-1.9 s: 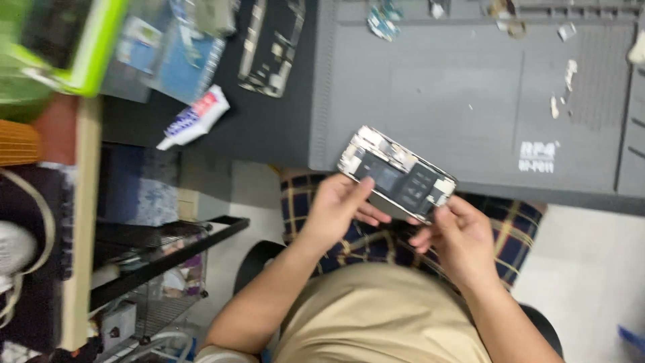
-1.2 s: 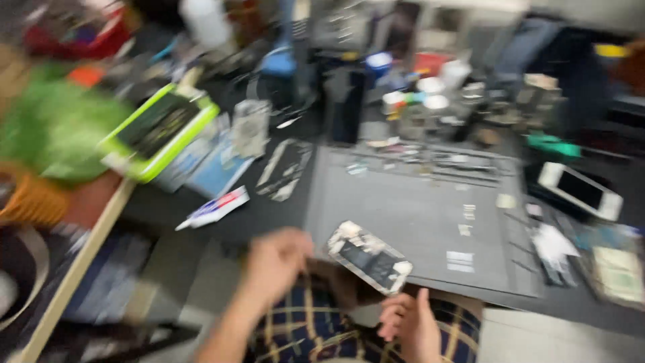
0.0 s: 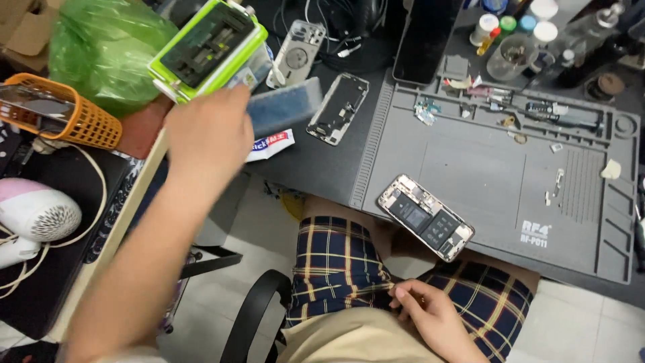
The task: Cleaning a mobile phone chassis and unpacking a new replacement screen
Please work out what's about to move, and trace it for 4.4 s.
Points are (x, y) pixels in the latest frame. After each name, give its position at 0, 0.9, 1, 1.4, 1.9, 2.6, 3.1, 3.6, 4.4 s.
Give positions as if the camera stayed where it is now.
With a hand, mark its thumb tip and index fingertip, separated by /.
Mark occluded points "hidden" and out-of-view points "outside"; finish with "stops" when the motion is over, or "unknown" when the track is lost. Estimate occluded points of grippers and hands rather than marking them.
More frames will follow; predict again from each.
bubble wrap pouch with blue sheets: (277, 109) (413, 297) (414, 299) (411, 293) (408, 291) (398, 281) (415, 277) (427, 293) (441, 273)
blue screen adhesive sheet: hidden (418, 299) (418, 302) (417, 297) (430, 294) (463, 300) (434, 262) (459, 263) hidden
left hand: (231, 118)/(240, 122) (416, 332)/(428, 266) (415, 330)/(429, 267) (411, 328)/(428, 262) (409, 326)/(424, 257) (406, 306)/(408, 249) (433, 291)/(460, 256) (431, 288)/(480, 293) (418, 301)/(452, 297)
right hand: (399, 287)/(390, 297) (464, 309)/(460, 306) (457, 310)/(455, 303) (454, 307)/(454, 301) (458, 305)/(455, 307) (502, 320)/(511, 321) (533, 296)/(502, 295) (504, 253)/(513, 253) unknown

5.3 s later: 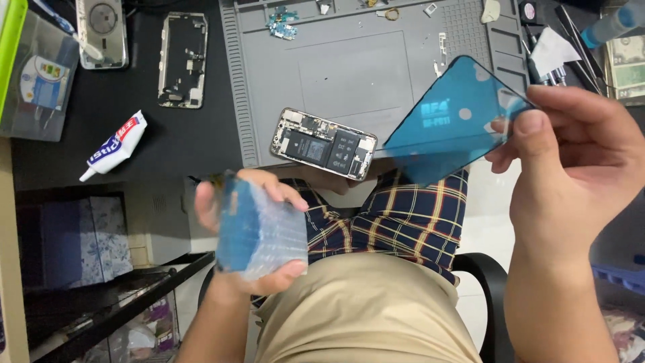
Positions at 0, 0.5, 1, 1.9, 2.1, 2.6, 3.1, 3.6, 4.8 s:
bubble wrap pouch with blue sheets: (262, 230) (225, 228) (113, 101) (94, 134) stops
blue screen adhesive sheet: (456, 121) (448, 160) (445, 178) (343, 198) (315, 191) (336, 158) (327, 152) stops
left hand: (298, 261)/(205, 191) (217, 268)/(136, 226) (126, 106)/(52, 56) (270, 211)/(269, 186) (297, 197)/(293, 205) (273, 170)/(281, 163) (256, 165)/(259, 153) stops

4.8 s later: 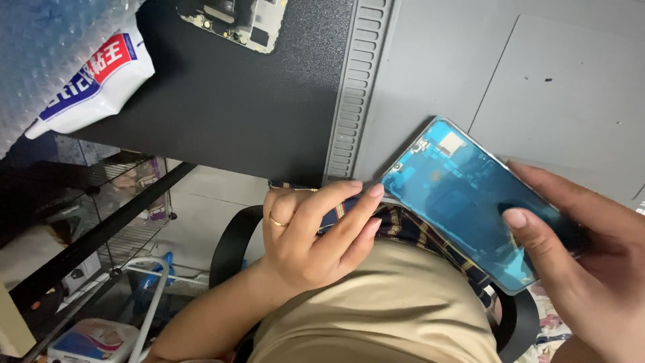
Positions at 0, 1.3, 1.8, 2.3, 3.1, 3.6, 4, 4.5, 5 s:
blue screen adhesive sheet: (476, 204) (479, 208) (480, 207) (478, 206) (481, 206) (484, 208) (485, 207) (489, 237) outside
left hand: (371, 221)/(378, 192) (380, 215)/(377, 175) (379, 214)/(376, 174) (379, 212)/(376, 174) (380, 211)/(377, 171) (378, 210)/(377, 171) (378, 211)/(378, 171) (386, 269)/(374, 203) outside
right hand: (510, 211)/(520, 171) (507, 213)/(513, 170) (507, 211)/(513, 166) (506, 210)/(514, 165) (507, 209)/(510, 167) (508, 211)/(512, 167) (508, 209)/(510, 167) (538, 266)/(565, 218) (501, 354)/(509, 334)

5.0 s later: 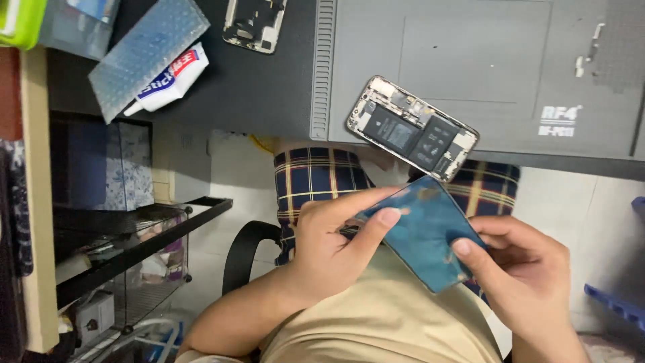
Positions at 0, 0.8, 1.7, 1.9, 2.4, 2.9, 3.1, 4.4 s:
blue screen adhesive sheet: (423, 232) (486, 261) (452, 236) (452, 265) (479, 351) (484, 358) (487, 359) (503, 352)
left hand: (390, 213)/(399, 192) (449, 285)/(453, 281) (457, 259)/(477, 210) (454, 267)/(488, 272) outside/(473, 344) outside outside outside/(564, 303)
right hand: (457, 244)/(461, 230) (523, 255)/(526, 252) (458, 308)/(468, 292) (508, 342)/(503, 301) (542, 307)/(562, 281) (539, 303)/(561, 289) (535, 304)/(560, 293) (541, 308)/(564, 316)

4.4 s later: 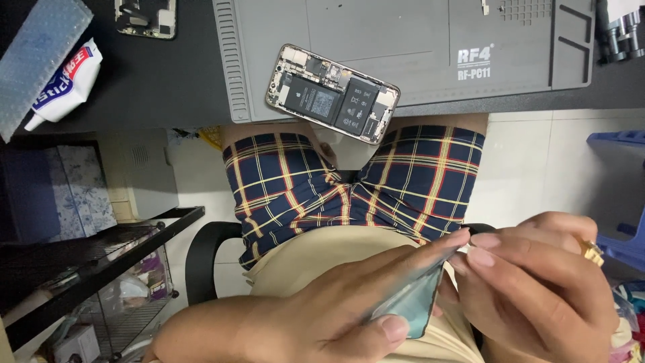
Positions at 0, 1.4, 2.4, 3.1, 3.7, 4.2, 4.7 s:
blue screen adhesive sheet: (413, 294) (411, 251) (421, 250) (429, 212) (370, 202) (422, 269) (464, 261)
left hand: (405, 315)/(458, 235) (390, 234)/(341, 262) (387, 243)/(412, 226) (410, 241)/(413, 246) (339, 229)/(398, 241) (429, 263)/(451, 242) (424, 276)/(445, 250)
right hand: (456, 246)/(473, 249) (479, 201)/(478, 194) (483, 187)/(478, 173) (487, 168)/(492, 150) (463, 237)/(468, 228) (442, 256)/(466, 242) (468, 270)/(490, 257)

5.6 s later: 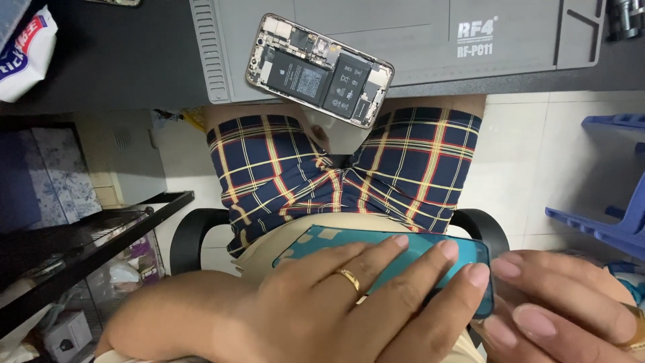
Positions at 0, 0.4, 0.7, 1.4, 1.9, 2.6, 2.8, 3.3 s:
blue screen adhesive sheet: (383, 260) (468, 268) (452, 247) (399, 254) (376, 200) (367, 239) (356, 226) (329, 183)
clear backing film: hidden hidden hidden hidden (381, 228) (376, 247) (366, 245) (358, 222)
left hand: (472, 341)/(475, 278) (436, 321)/(465, 259) (418, 251)/(460, 229) (404, 221)/(436, 169) (363, 162)/(384, 121) (367, 212)/(347, 110) (347, 186)/(339, 107) (319, 159)/(253, 60)
right hand: (492, 336)/(514, 315) (463, 296)/(487, 294) (459, 244)/(472, 248) (419, 221)/(422, 243) (409, 229)/(409, 241) (394, 270)/(402, 258) (380, 259)/(397, 263) (373, 273)/(386, 280)

